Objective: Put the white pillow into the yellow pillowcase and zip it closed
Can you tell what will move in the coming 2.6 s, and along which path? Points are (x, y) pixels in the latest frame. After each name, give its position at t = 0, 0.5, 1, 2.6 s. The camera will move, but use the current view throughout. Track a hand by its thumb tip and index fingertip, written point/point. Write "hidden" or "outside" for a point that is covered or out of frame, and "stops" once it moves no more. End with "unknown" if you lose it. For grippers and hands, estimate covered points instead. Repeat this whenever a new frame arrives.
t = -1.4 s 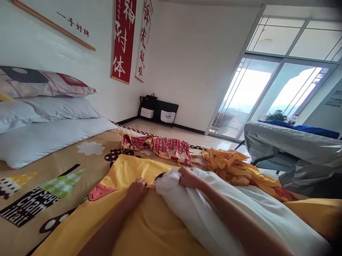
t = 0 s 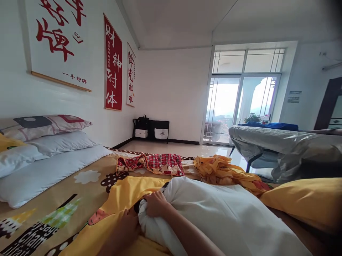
white pillow: (219, 217) (228, 231) (227, 230) (220, 217)
yellow pillowcase with carrot print: (120, 217) (119, 246) (114, 241) (133, 212)
left hand: (137, 225)/(139, 227) (140, 208)/(134, 217) (152, 224)/(150, 231) (143, 209)/(142, 211)
right hand: (149, 210)/(147, 203) (140, 232)/(139, 228) (141, 203)/(141, 197) (159, 217)/(153, 201)

